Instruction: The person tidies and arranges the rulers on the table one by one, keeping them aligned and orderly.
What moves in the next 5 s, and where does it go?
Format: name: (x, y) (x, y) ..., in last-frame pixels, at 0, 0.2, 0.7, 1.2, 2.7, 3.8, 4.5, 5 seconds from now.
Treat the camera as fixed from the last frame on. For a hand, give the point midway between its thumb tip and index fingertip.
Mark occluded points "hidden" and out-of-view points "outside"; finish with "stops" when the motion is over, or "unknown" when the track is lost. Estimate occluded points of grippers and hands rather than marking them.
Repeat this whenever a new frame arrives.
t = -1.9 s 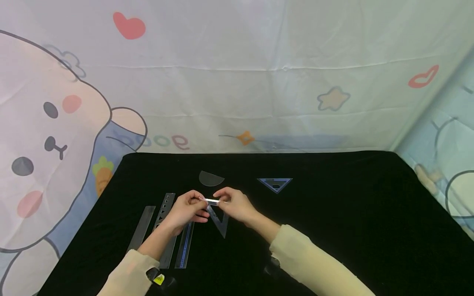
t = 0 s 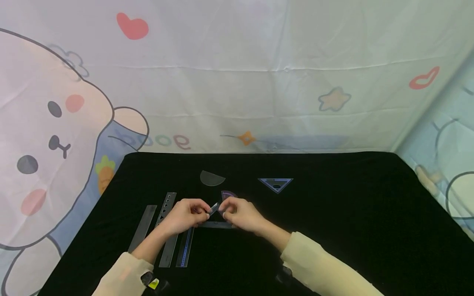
clear triangle ruler: (218, 219) (218, 223) (218, 233) (219, 245) (218, 256) stops
left hand: (210, 210) (210, 215) (212, 225) (213, 235) (212, 243) (212, 243) (213, 240) (227, 213)
right hand: (221, 209) (222, 213) (225, 224) (226, 234) (224, 240) (223, 239) (224, 232) (240, 201)

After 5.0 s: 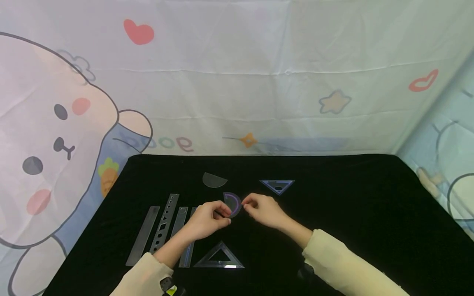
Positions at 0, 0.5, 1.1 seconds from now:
left hand: (229, 214) (242, 187) (255, 181)
right hand: (242, 202) (264, 181) (283, 171)

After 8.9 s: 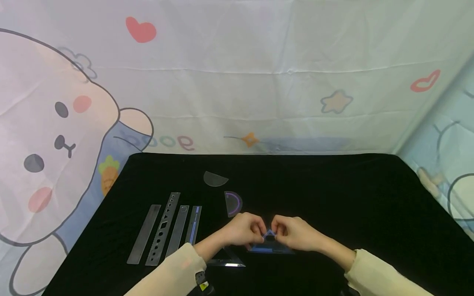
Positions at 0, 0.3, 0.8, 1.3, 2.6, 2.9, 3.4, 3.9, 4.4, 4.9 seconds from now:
blue triangle ruler: (270, 244) (271, 249) (273, 255) stops
left hand: (261, 232) (262, 237) (264, 242) (263, 243) (263, 242) (264, 243) (258, 229) (237, 204) (223, 195) (221, 193)
right hand: (270, 231) (271, 235) (273, 241) (273, 241) (272, 241) (271, 241) (270, 230) (261, 209) (252, 196) (245, 189)

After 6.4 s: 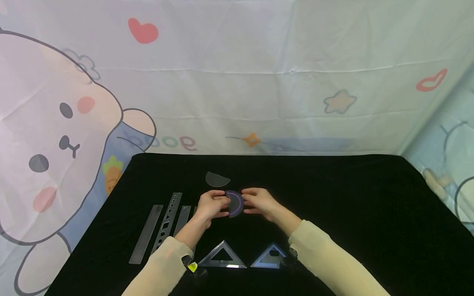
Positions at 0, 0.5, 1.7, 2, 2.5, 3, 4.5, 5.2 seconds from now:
purple protractor: (234, 203) (233, 202) (234, 202) (237, 207) (240, 215) (242, 217) (276, 228) (293, 237)
left hand: (226, 193) (226, 193) (229, 196) (229, 197) (231, 205) (233, 208) (265, 219) (281, 226)
right hand: (241, 190) (239, 189) (238, 196) (239, 199) (240, 205) (244, 207) (277, 218) (293, 225)

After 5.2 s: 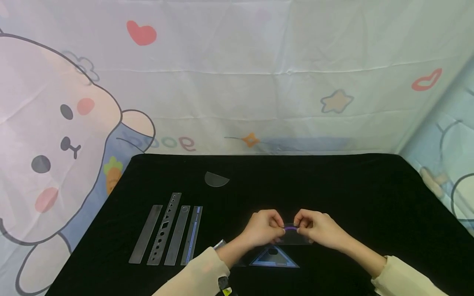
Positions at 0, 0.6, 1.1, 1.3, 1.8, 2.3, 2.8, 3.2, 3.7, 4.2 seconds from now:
purple protractor: (291, 235) (305, 245) (315, 251) (319, 255) (324, 260) stops
left hand: (279, 224) (293, 233) (302, 240) (305, 243) (309, 247) (309, 246) (309, 246) (309, 245) (304, 243) (283, 228)
right hand: (291, 223) (304, 232) (312, 238) (316, 241) (321, 246) (320, 246) (318, 246) (318, 245) (315, 240) (302, 229)

